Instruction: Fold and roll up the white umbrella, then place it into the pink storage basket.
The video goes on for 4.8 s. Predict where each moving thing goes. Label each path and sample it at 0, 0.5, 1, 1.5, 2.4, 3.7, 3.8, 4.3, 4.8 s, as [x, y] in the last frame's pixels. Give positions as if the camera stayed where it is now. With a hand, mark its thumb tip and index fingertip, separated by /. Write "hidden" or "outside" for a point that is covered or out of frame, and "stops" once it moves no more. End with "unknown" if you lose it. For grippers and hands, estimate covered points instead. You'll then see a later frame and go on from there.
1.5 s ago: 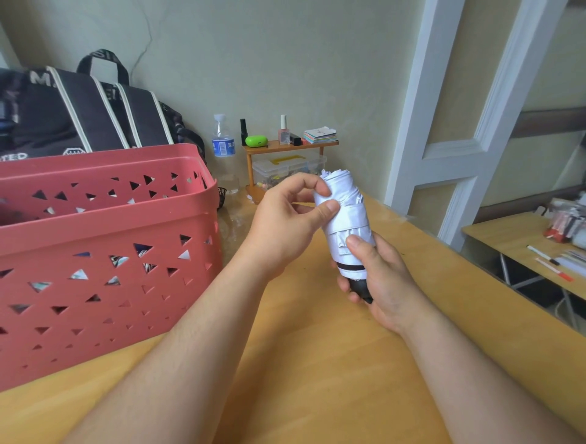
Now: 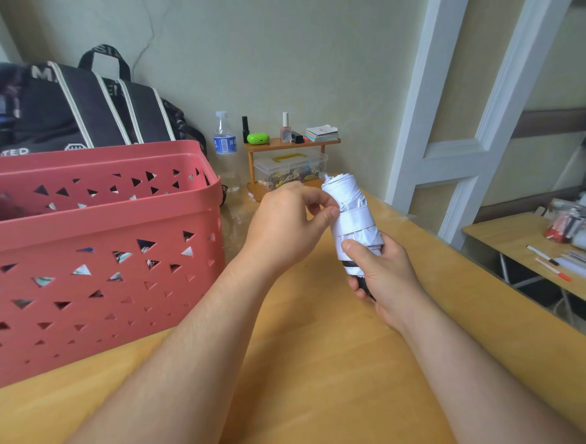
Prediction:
white folding umbrella: [354, 234] [349, 236] [348, 236] [345, 238] [338, 225] [361, 215] [359, 217] [353, 218] [345, 220]
left hand: [333, 207]/[336, 208] [329, 208]/[331, 213] [324, 206]/[337, 198] [326, 207]/[333, 206] [340, 202]/[317, 170] [328, 200]/[327, 217] [333, 194]/[327, 217] [320, 199]/[316, 218] [327, 200]/[317, 181]
right hand: [343, 242]/[346, 240] [339, 248]/[343, 248] [333, 252]/[338, 249] [328, 248]/[336, 247] [325, 257]/[348, 235] [354, 235]/[379, 221] [352, 238]/[376, 222] [347, 240]/[373, 226] [339, 244]/[368, 213]

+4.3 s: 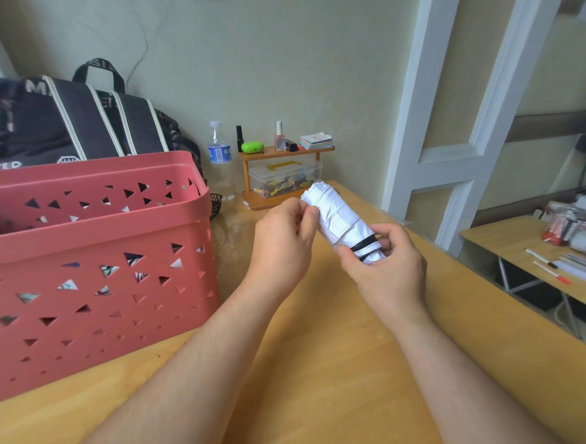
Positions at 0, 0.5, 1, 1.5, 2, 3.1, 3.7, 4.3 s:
white folding umbrella: [344, 226] [336, 228] [341, 228] [321, 256] [344, 193] [60, 265] hidden hidden
left hand: [311, 208]/[307, 227] [318, 209]/[308, 190] [331, 217]/[318, 181] [312, 207]/[304, 205] [331, 130]/[314, 90] [10, 285]/[5, 270] outside outside
right hand: [339, 248]/[364, 235] [330, 253]/[360, 221] [335, 255]/[356, 256] [327, 262]/[320, 263] [358, 199]/[347, 201] [83, 269]/[96, 246] [68, 185]/[83, 194] [184, 152]/[196, 169]

